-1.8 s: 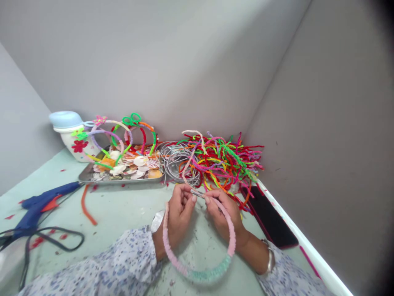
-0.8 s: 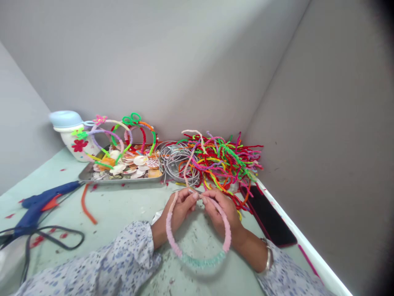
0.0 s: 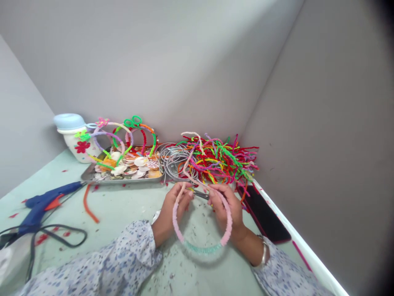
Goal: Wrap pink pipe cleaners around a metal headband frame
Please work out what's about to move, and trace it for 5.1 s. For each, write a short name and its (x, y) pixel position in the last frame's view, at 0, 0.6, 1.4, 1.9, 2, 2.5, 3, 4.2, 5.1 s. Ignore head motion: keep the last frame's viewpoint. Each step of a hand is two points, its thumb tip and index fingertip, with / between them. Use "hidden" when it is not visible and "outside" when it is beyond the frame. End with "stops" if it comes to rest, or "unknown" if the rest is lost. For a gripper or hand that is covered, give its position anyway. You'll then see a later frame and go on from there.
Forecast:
pink and mint wrapped headband: (203, 251) (208, 224) (204, 185) (201, 182) (200, 182) (212, 178) (213, 177) stops
pale pink pipe cleaner: (185, 166) (200, 163) (194, 156) (191, 158) (191, 159) (189, 163) (186, 163) (181, 166) (175, 165)
left hand: (195, 192)/(193, 187) (195, 197)/(197, 205) (193, 183)/(192, 191) (195, 191)/(195, 195) (197, 193)/(196, 195) (195, 197)/(194, 199) (196, 200)/(195, 200) (194, 198)/(192, 205) (190, 199)/(190, 205)
right hand: (212, 194)/(210, 188) (212, 208)/(204, 203) (208, 203)/(205, 194) (201, 202)/(197, 199) (201, 203)/(197, 201) (199, 205)/(198, 211) (199, 206)/(198, 211) (200, 204)/(196, 207) (199, 206)/(193, 207)

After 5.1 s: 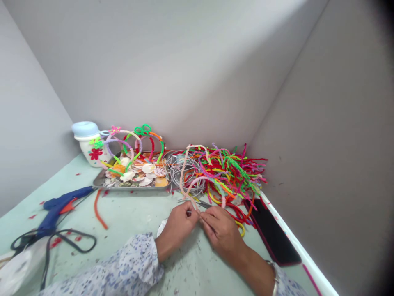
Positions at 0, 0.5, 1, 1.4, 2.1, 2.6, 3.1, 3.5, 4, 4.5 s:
pink and mint wrapped headband: (219, 187) (218, 186) (224, 185) (218, 176) (225, 191) (224, 200) (226, 193) (225, 198) (230, 189) (234, 189)
pale pink pipe cleaner: (182, 175) (181, 173) (182, 172) (175, 171) (178, 175) (176, 176) (177, 175) (177, 176) (181, 172) (180, 172)
left hand: (196, 212)/(196, 218) (197, 213)/(193, 222) (192, 209)/(190, 219) (192, 208)/(191, 217) (198, 211)/(195, 222) (198, 211)/(193, 223) (199, 208)/(196, 222) (200, 209)/(196, 223) (195, 200)/(194, 201) (194, 197)/(196, 201)
right hand: (204, 220)/(198, 219) (204, 221)/(197, 219) (210, 226)/(208, 224) (200, 223)/(197, 223) (202, 214)/(201, 220) (200, 217)/(203, 223) (202, 214)/(202, 221) (201, 215)/(203, 222) (204, 210)/(204, 218) (206, 209)/(204, 215)

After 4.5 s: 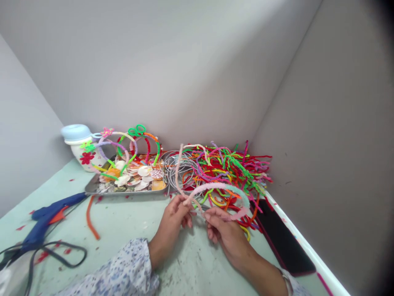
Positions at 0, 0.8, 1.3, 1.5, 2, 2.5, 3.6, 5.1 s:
pink and mint wrapped headband: (236, 191) (227, 241) (227, 223) (227, 221) (230, 229) (231, 240) (235, 193) (238, 207)
pale pink pipe cleaner: (177, 174) (159, 186) (166, 182) (172, 179) (173, 183) (178, 180) (168, 188) (175, 182)
left hand: (193, 201)/(194, 206) (199, 211)/(198, 219) (196, 220)/(197, 225) (198, 219)/(197, 227) (198, 219)/(193, 229) (197, 219)/(192, 227) (201, 212)/(196, 222) (203, 215)/(204, 214)
right hand: (205, 214)/(204, 221) (204, 218)/(205, 226) (203, 224)/(205, 233) (203, 224)/(205, 234) (203, 229)/(204, 231) (202, 225)/(205, 232) (206, 216)/(209, 226) (206, 216)/(208, 224)

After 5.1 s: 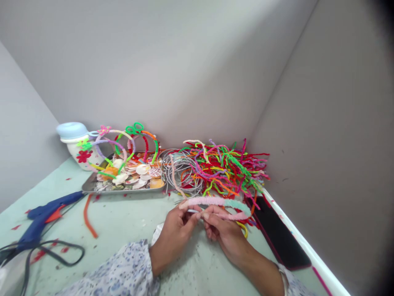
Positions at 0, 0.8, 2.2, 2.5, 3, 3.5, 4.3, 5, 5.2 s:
pink and mint wrapped headband: (235, 204) (234, 205) (226, 219) (223, 222) (225, 223) (224, 221) (259, 193) (235, 173) (234, 173)
pale pink pipe cleaner: (174, 180) (174, 180) (173, 181) (174, 181) (173, 181) (174, 181) (178, 179) (160, 206) (158, 212)
left hand: (201, 212)/(202, 212) (202, 212)/(205, 214) (198, 215)/(201, 219) (198, 215)/(199, 220) (199, 214)/(200, 220) (198, 214)/(199, 220) (197, 211)/(197, 213) (200, 212)/(204, 210) (200, 212)/(203, 207)
right hand: (204, 213)/(206, 221) (203, 211)/(205, 221) (203, 213)/(202, 218) (203, 212)/(201, 217) (203, 211)/(200, 215) (204, 211)/(201, 217) (214, 202)/(212, 206) (209, 207)/(208, 216) (209, 208)/(207, 218)

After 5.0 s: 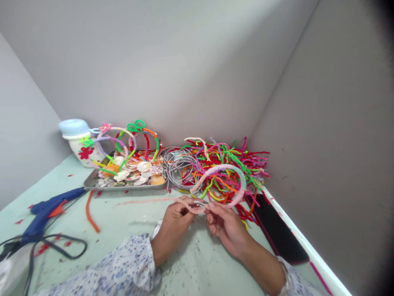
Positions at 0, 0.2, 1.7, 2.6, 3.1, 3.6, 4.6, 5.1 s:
pink and mint wrapped headband: (236, 170) (234, 170) (232, 172) (233, 193) (223, 206) (221, 211) (218, 222) (221, 217)
pale pink pipe cleaner: (161, 201) (159, 207) (162, 241) (157, 190) (150, 197) (149, 198) (151, 196) (148, 199)
left hand: (201, 208)/(205, 206) (201, 208)/(204, 203) (202, 211)/(202, 211) (202, 207)/(202, 212) (202, 208)/(200, 214) (198, 213)/(197, 215) stops
right hand: (210, 203)/(208, 212) (209, 204)/(208, 214) (208, 206)/(209, 217) (204, 207)/(204, 218) (203, 209)/(203, 222) (204, 213)/(204, 225) (203, 212)/(204, 222) (204, 215)/(202, 220)

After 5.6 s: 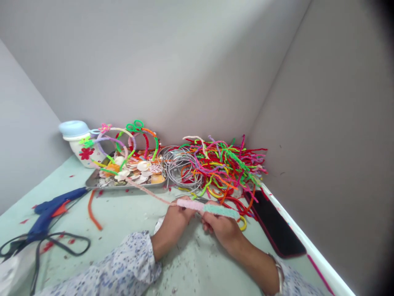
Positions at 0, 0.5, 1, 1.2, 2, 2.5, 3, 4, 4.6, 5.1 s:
pink and mint wrapped headband: (220, 211) (218, 223) (214, 244) (225, 215) (235, 203) (224, 224) (209, 283) outside (243, 295) (242, 293)
pale pink pipe cleaner: (151, 194) (153, 193) (159, 193) (149, 200) (167, 183) (173, 179) (183, 181) (184, 185) stops
left hand: (196, 207)/(194, 213) (197, 208)/(193, 212) (197, 206)/(191, 214) (197, 202)/(192, 212) (197, 203)/(195, 210) (199, 206)/(195, 216) (197, 214)/(193, 223) (196, 220)/(198, 215) (197, 217)/(200, 217) (198, 214)/(202, 217)
right hand: (204, 213)/(205, 221) (202, 210)/(203, 218) (201, 214)/(202, 220) (204, 210)/(204, 216) (204, 206)/(206, 218) (202, 212)/(203, 219) (201, 222)/(200, 227) (205, 224)/(202, 227) (204, 222)/(203, 225) (205, 219)/(204, 222)

